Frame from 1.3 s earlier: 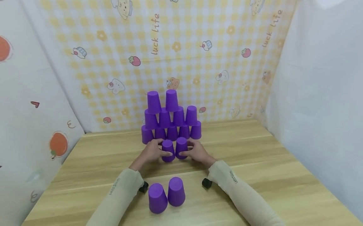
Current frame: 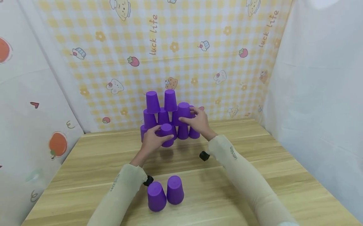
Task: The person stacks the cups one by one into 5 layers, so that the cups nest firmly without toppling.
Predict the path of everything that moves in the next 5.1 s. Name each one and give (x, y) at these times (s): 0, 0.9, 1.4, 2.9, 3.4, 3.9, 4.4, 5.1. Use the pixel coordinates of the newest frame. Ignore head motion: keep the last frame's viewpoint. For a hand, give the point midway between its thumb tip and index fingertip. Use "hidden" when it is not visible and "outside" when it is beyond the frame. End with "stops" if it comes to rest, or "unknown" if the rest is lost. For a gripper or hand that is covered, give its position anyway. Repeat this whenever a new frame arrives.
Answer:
purple plastic cup: (167, 135) (168, 137) (168, 138) (166, 121) (165, 112) (163, 101) (160, 94) (159, 83)
purple plastic cup: (184, 114) (185, 99) stops
left hand: (166, 131) (168, 133) (168, 134) (162, 117) (162, 107) (159, 96) (156, 88) (155, 78)
right hand: (181, 113) (182, 99) (182, 98) (185, 107) (181, 119) (171, 150) (171, 179) (172, 189)

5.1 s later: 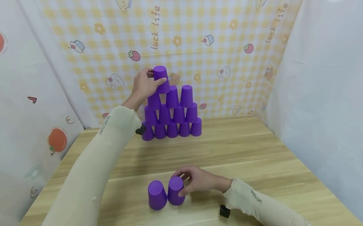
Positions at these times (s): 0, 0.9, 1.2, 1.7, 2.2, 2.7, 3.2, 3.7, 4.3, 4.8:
left hand: (157, 74) (157, 73) (156, 73) (155, 78) (153, 81) (151, 83) (156, 92) (158, 109) (159, 135) (162, 156)

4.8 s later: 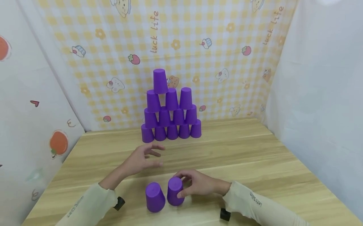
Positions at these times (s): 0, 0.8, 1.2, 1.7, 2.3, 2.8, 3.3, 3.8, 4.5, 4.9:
purple plastic cup: (155, 197) (155, 197) (156, 196) (159, 192) (162, 184) (165, 173) (167, 165) (167, 161) (168, 156) (167, 147)
purple plastic cup: (175, 191) (178, 188) (179, 188) (179, 188) (179, 181) (182, 174) (183, 169) (182, 164) (184, 153) (185, 147)
left hand: (161, 157) (154, 193) (154, 195) (157, 191) (161, 183) (164, 173) (166, 164) (167, 159) (167, 153) (167, 144)
right hand: (172, 191) (175, 187) (175, 187) (175, 186) (176, 179) (178, 172) (178, 166) (179, 162) (181, 150) (183, 144)

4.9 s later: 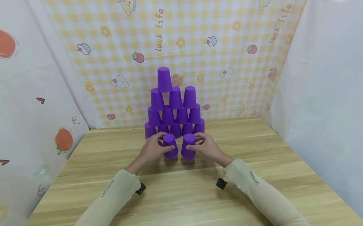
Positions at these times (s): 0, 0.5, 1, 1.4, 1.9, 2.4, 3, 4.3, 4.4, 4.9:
purple plastic cup: (170, 146) (171, 142) (172, 142) (173, 143) (174, 145) (175, 145) (172, 148) (172, 147) (172, 147) (174, 139)
purple plastic cup: (189, 146) (190, 139) (193, 128) (192, 119) (191, 110) (187, 92) (186, 81) (183, 78) stops
left hand: (170, 143) (171, 137) (172, 137) (173, 139) (174, 141) (175, 142) (173, 144) (172, 143) (173, 143) (172, 134)
right hand: (187, 143) (188, 136) (190, 125) (189, 116) (187, 104) (183, 86) (182, 75) (181, 72) (182, 71) (184, 73)

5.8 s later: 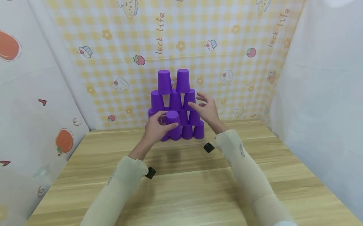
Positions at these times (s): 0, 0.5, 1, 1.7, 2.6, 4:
purple plastic cup: (173, 124) (172, 113) (175, 95) (173, 70) (172, 58) (174, 60)
left hand: (171, 118) (169, 106) (171, 86) (170, 61) (169, 49) (157, 69)
right hand: (191, 97) (184, 117) (171, 150) (169, 168) (172, 174) (177, 166)

